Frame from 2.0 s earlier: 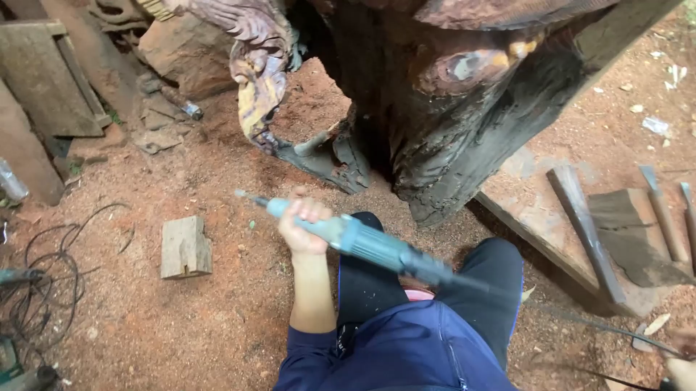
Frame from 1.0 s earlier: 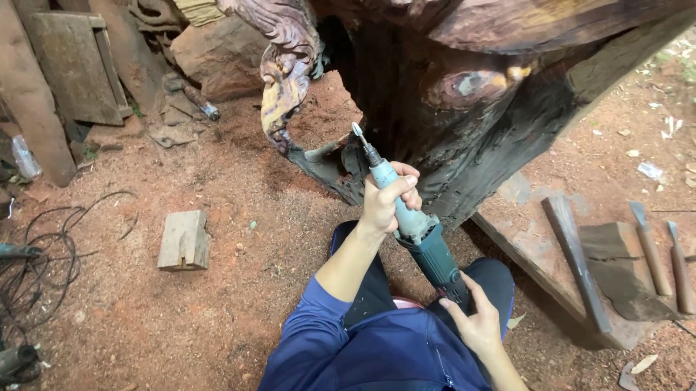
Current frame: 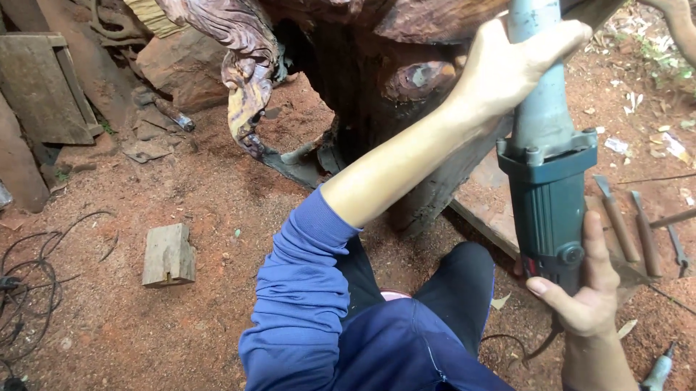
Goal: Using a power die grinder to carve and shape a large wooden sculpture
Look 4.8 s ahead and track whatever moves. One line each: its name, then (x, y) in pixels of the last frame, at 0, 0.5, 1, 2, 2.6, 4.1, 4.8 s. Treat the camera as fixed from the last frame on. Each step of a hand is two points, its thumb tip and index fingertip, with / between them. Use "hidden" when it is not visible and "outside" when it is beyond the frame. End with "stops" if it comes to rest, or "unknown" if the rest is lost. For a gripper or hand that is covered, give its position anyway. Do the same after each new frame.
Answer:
teal and silver corded die grinder: (546, 152) (528, 161) (514, 165) (502, 171) (433, 168) (444, 156) (445, 152)
left hand: (583, 39)/(573, 35) (542, 54)/(538, 58) (515, 67)/(515, 50) (517, 80)/(516, 49) (429, 92)/(432, 91) (431, 72)/(436, 67) (429, 75)/(438, 62)
right hand: (533, 291)/(596, 219) (528, 291)/(575, 217) (525, 289)/(563, 219) (496, 276)/(531, 220) (445, 247)/(468, 200) (459, 230)/(482, 178) (467, 226)/(483, 176)

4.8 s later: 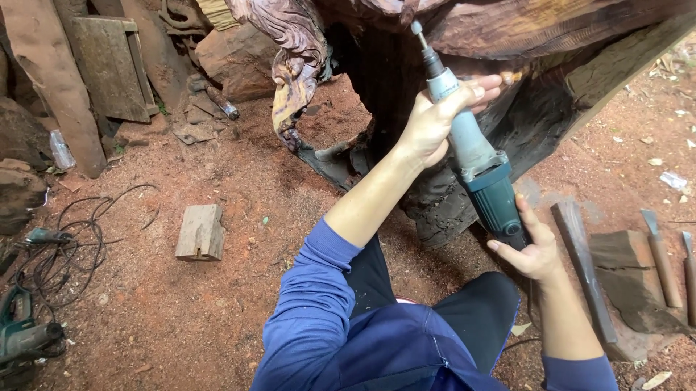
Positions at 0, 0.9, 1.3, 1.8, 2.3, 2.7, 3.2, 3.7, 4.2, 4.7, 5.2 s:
teal and silver corded die grinder: (483, 169) (476, 169) (476, 169) (474, 170) (474, 168) (482, 166) (488, 161) (487, 161) (487, 164) (491, 165) (504, 162)
left hand: (478, 91)/(489, 80) (484, 95)/(489, 82) (478, 94)/(485, 84) (474, 95)/(481, 88) (470, 98)/(474, 99) (478, 101)/(477, 93) (480, 95)/(479, 91) (473, 96)/(472, 88) (483, 96)/(486, 96) (480, 101)/(482, 95) (492, 96)/(497, 93)
right hand: (494, 247)/(518, 199) (479, 248)/(511, 199) (477, 246)/(508, 196) (483, 245)/(513, 196) (479, 241)/(507, 193) (490, 238)/(519, 186) (496, 237)/(524, 184) (503, 237)/(529, 183) (505, 240)/(527, 190) (516, 241)/(534, 187) (526, 240)/(550, 185)

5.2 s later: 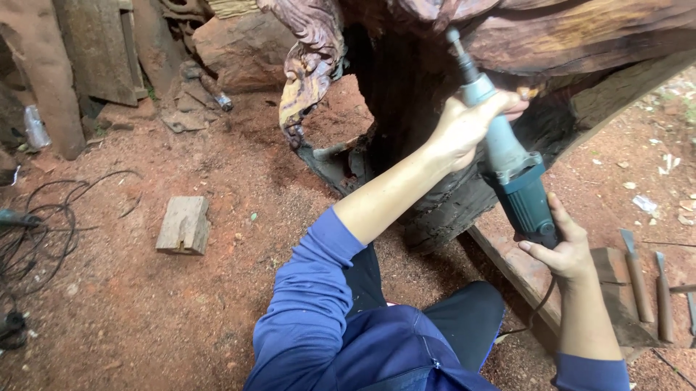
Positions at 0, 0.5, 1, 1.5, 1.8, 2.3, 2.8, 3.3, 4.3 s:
teal and silver corded die grinder: (514, 169) (518, 170) (524, 175) (513, 171) (508, 176) (504, 179) (499, 177) (503, 181) (499, 183)
left hand: (513, 102)/(516, 100) (517, 105)/(516, 103) (525, 105)/(520, 101) (518, 103)/(518, 100) (518, 110)/(516, 109) (517, 115)/(511, 114) (501, 110)/(500, 112) (503, 112)/(501, 116) (515, 118)/(503, 121)
right hand: (527, 248)/(554, 195) (541, 251)/(564, 196) (534, 254)/(558, 198) (524, 247)/(548, 192) (499, 247)/(531, 199) (493, 251)/(529, 206) (498, 248)/(530, 203) (502, 248)/(531, 205) (497, 253)/(530, 207)

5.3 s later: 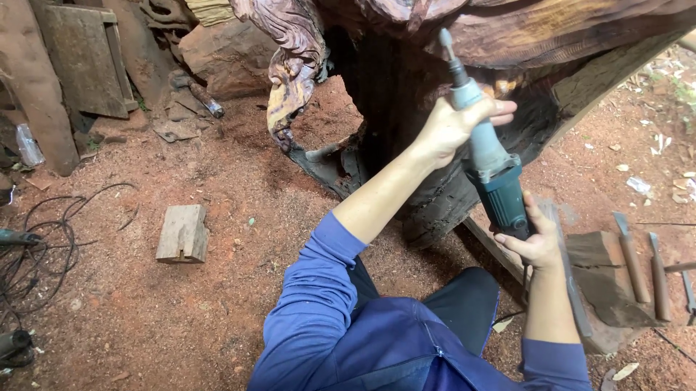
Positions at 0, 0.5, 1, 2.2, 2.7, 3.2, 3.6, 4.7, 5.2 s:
teal and silver corded die grinder: (494, 171) (493, 174) (496, 176) (480, 176) (478, 186) (472, 188) (463, 189) (482, 184) (489, 186)
left hand: (502, 104)/(494, 108) (500, 108)/(493, 115) (499, 111)/(496, 118) (495, 115)/(489, 120) (500, 128)/(500, 126) (494, 133)/(490, 129) (482, 140)/(482, 131) (503, 139)/(504, 129) (510, 139)/(508, 137)
right hand: (491, 241)/(520, 193) (495, 243)/(527, 196) (497, 245)/(525, 199) (484, 247)/(512, 201) (462, 245)/(502, 195) (453, 246)/(489, 197) (447, 247)/(479, 198) (464, 241)/(498, 195) (470, 242)/(500, 198)

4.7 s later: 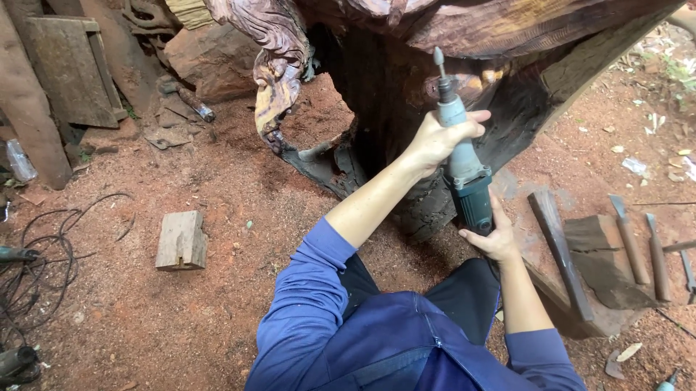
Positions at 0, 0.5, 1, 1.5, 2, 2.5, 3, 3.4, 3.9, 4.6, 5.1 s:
teal and silver corded die grinder: (468, 176) (475, 178) (480, 177) (477, 177) (472, 171) (503, 165) (490, 165) (477, 161) (498, 163) (496, 166) (504, 167)
left hand: (484, 131)/(485, 120) (490, 131)/(488, 129) (496, 130)/(492, 129) (490, 127)/(489, 126) (484, 121)/(483, 123) (535, 107)/(534, 100) (512, 107)/(512, 101) (496, 106)/(496, 103) (520, 102)/(521, 102) (512, 103)/(517, 102) (529, 107)/(527, 108)
right hand: (456, 234)/(486, 186) (462, 234)/(489, 188) (465, 235)/(495, 187) (463, 232)/(493, 185) (465, 230)/(492, 181) (482, 227)/(518, 174) (479, 231)/(508, 174) (472, 228)/(495, 175) (486, 229)/(513, 175) (486, 230)/(512, 176) (479, 226)/(514, 177)

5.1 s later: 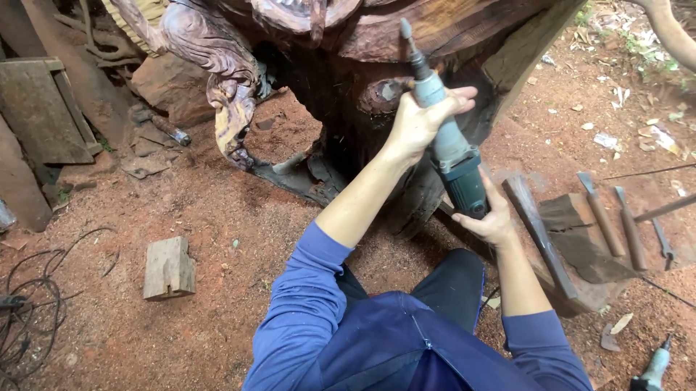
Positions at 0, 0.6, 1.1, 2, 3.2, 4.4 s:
teal and silver corded die grinder: (457, 161) (480, 188) (463, 195) (421, 190) (443, 192) (464, 190)
left hand: (464, 102)/(463, 103) (505, 94)/(498, 82) (477, 102)/(480, 101) (409, 101)/(408, 74) (437, 103)/(445, 72) (466, 101)/(477, 72)
right hand: (445, 219)/(472, 168) (472, 290)/(518, 227) (470, 302)/(508, 229) (442, 294)/(467, 219) (458, 296)/(487, 223) (477, 296)/(507, 223)

